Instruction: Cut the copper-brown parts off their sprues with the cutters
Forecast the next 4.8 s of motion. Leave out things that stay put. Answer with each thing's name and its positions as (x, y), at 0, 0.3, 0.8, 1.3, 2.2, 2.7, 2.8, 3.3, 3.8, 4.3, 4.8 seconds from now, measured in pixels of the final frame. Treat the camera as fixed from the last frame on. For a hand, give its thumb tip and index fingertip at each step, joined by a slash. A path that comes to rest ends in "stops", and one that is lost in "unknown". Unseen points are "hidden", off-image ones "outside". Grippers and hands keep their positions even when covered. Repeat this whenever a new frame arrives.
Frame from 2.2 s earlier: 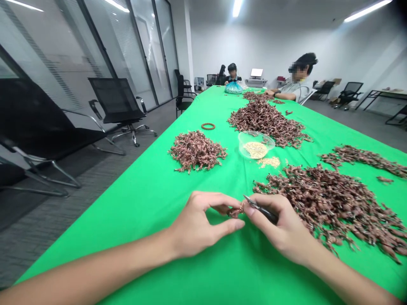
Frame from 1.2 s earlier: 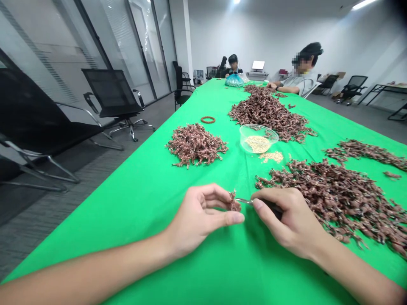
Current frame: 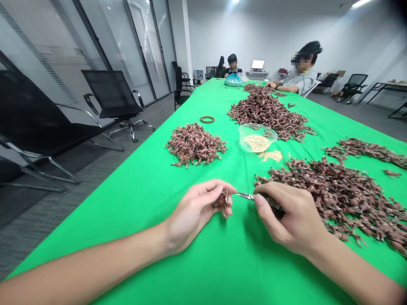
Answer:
black-handled metal cutters: (261, 200) (259, 203) (260, 201) (261, 207) (255, 208) (254, 211) (254, 212) (259, 206) (256, 209) (255, 212) (255, 212)
small copper-brown part: (224, 199) (220, 200) (222, 195) (227, 202) (228, 207) (227, 210) (227, 210) (227, 203) (229, 207) (227, 210) (226, 210)
left hand: (226, 186)/(235, 194) (223, 185)/(227, 197) (234, 196)/(232, 198) (239, 210)/(235, 199) (240, 217)/(229, 204) (240, 219)/(230, 208) (238, 216)/(230, 209) (238, 215)/(230, 200) (242, 220)/(234, 206) (240, 219)/(232, 209) (237, 213)/(235, 206)
right hand: (256, 200)/(255, 201) (252, 202)/(252, 201) (252, 198)/(251, 204) (256, 205)/(257, 202) (248, 208)/(255, 205) (246, 211)/(254, 215) (244, 211)/(256, 224) (252, 205)/(259, 201) (246, 211)/(258, 197) (245, 214)/(257, 207) (244, 210)/(255, 227)

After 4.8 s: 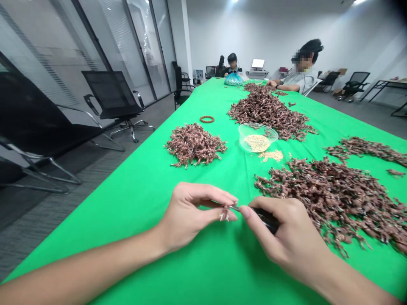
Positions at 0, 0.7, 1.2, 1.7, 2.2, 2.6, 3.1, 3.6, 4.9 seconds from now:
black-handled metal cutters: (256, 214) (256, 212) (254, 213) (254, 214) (257, 205) (257, 204) (259, 202) (259, 202) (329, 157)
small copper-brown part: (226, 212) (226, 211) (227, 212) (225, 212) (227, 203) (223, 192) (225, 195) (224, 192) hidden
left hand: (237, 215)/(235, 208) (239, 221)/(233, 206) (240, 223)/(235, 209) (239, 220)/(236, 207) (236, 208)/(237, 196) (233, 196)/(236, 190) (233, 197)/(239, 183) (236, 202)/(240, 183) (273, 210)/(263, 170)
right hand: (244, 212)/(255, 229) (248, 212)/(256, 202) (245, 216)/(258, 203) (248, 213)/(252, 207) (249, 204)/(253, 203) (250, 204)/(253, 205) (251, 201)/(254, 204) (249, 201)/(252, 204) (338, 149)/(317, 168)

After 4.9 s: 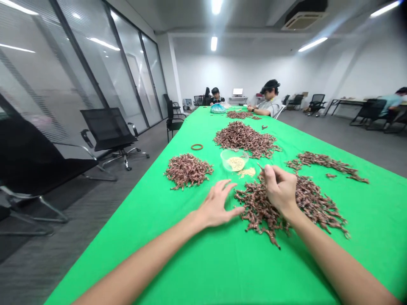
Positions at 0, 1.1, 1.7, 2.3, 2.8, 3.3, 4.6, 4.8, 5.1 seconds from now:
black-handled metal cutters: (265, 174) (285, 166) (281, 172) (274, 175) (258, 189) (238, 211) (236, 215) stops
handful of copper-brown parts: hidden hidden (257, 207) (233, 211) (230, 212) (226, 205) stops
left hand: (244, 211)/(238, 185) (268, 243)/(269, 195) (264, 222)/(257, 204) (233, 221)/(230, 209) (226, 224)/(223, 212) (221, 217)/(221, 211) (222, 218)/(224, 207) stops
right hand: (266, 169)/(263, 180) (283, 160)/(279, 170) (273, 165)/(274, 176) (265, 170)/(267, 179) (248, 188)/(249, 191) (236, 208)/(235, 209) (234, 213)/(234, 209) (234, 213)/(235, 211) (234, 214)/(233, 215)

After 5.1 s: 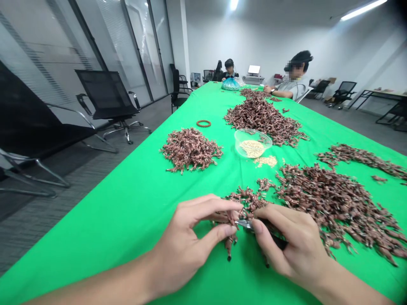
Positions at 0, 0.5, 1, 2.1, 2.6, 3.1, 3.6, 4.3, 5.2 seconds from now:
black-handled metal cutters: (259, 227) (262, 221) (261, 223) (258, 236) (262, 243) (262, 233) (260, 231) (266, 230) (261, 233)
small copper-brown part: (233, 219) (230, 213) (229, 215) (224, 229) (225, 237) (229, 229) (233, 230) (239, 240) (233, 234)
left hand: (237, 229)/(245, 214) (236, 224)/(239, 203) (238, 227)/(233, 209) (241, 246)/(238, 233) (242, 252)/(231, 241) (246, 250)/(241, 225) (233, 230)/(243, 222) (244, 229)/(247, 238) (241, 235)/(246, 233)
right hand: (257, 224)/(254, 223) (260, 217)/(255, 222) (259, 218)/(254, 223) (258, 234)/(255, 224) (255, 244)/(261, 225) (261, 230)/(259, 225) (255, 227)/(254, 234) (258, 229)/(266, 213) (257, 230)/(260, 225)

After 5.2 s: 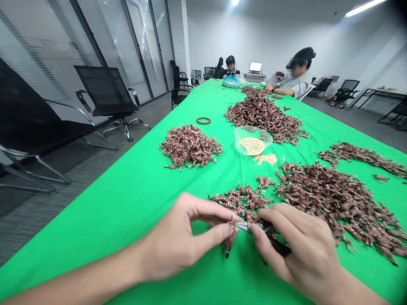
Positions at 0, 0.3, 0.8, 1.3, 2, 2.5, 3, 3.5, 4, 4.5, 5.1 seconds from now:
black-handled metal cutters: (259, 230) (260, 226) (257, 223) (257, 223) (261, 220) (262, 221) (260, 221) (259, 223) (258, 223) (263, 218) (263, 227)
small copper-brown part: (231, 231) (229, 221) (228, 220) (228, 221) (228, 212) (230, 210) (231, 212) (232, 214) (230, 214) (230, 210) (191, 165)
left hand: (239, 232)/(244, 231) (245, 247)/(240, 221) (243, 244)/(240, 228) (243, 242)/(243, 226) (236, 220)/(234, 209) (237, 217)/(240, 209) (236, 215)/(245, 210) (239, 220)/(250, 212) (243, 229)/(251, 214) (240, 224)/(242, 218) (215, 167)/(211, 167)
right hand: (255, 227)/(259, 223) (254, 221)/(256, 223) (254, 218)/(253, 223) (254, 218)/(253, 224) (258, 215)/(257, 218) (258, 215)/(257, 220) (257, 216)/(255, 222) (254, 218)/(255, 225) (255, 218)/(254, 220) (260, 213)/(258, 217) (258, 221)/(256, 223)

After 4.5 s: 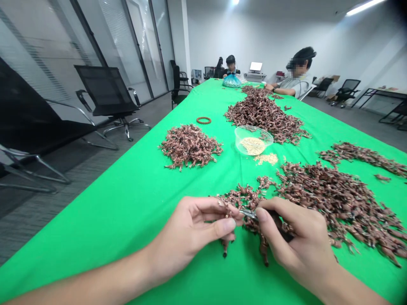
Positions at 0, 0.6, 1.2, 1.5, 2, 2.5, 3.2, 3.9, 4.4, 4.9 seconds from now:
black-handled metal cutters: (264, 219) (264, 227) (275, 221) (277, 209) (273, 216) (268, 215) (262, 222) (259, 223) (261, 218) (256, 218)
small copper-brown part: (230, 211) (192, 165) (186, 141) hidden hidden hidden hidden hidden hidden hidden
small copper-brown part: hidden hidden hidden hidden (213, 205) (223, 210) (229, 219) (223, 216) (226, 215) (228, 217)
left hand: (241, 225)/(242, 219) (216, 167)/(211, 167) (200, 142)/(198, 144) (224, 202)/(220, 192) (221, 202)/(219, 204) (230, 204)/(219, 211) (240, 230)/(237, 213) (237, 222)/(238, 213) (230, 206)/(238, 214) (231, 208)/(238, 221)
right hand: (260, 214)/(259, 217) (259, 222)/(257, 224) (268, 213)/(265, 217) (271, 204)/(269, 209) (266, 209)/(264, 213) (263, 209)/(262, 210) (255, 222)/(261, 214) (253, 223)/(258, 216) (255, 214)/(257, 217) (250, 215)/(253, 223)

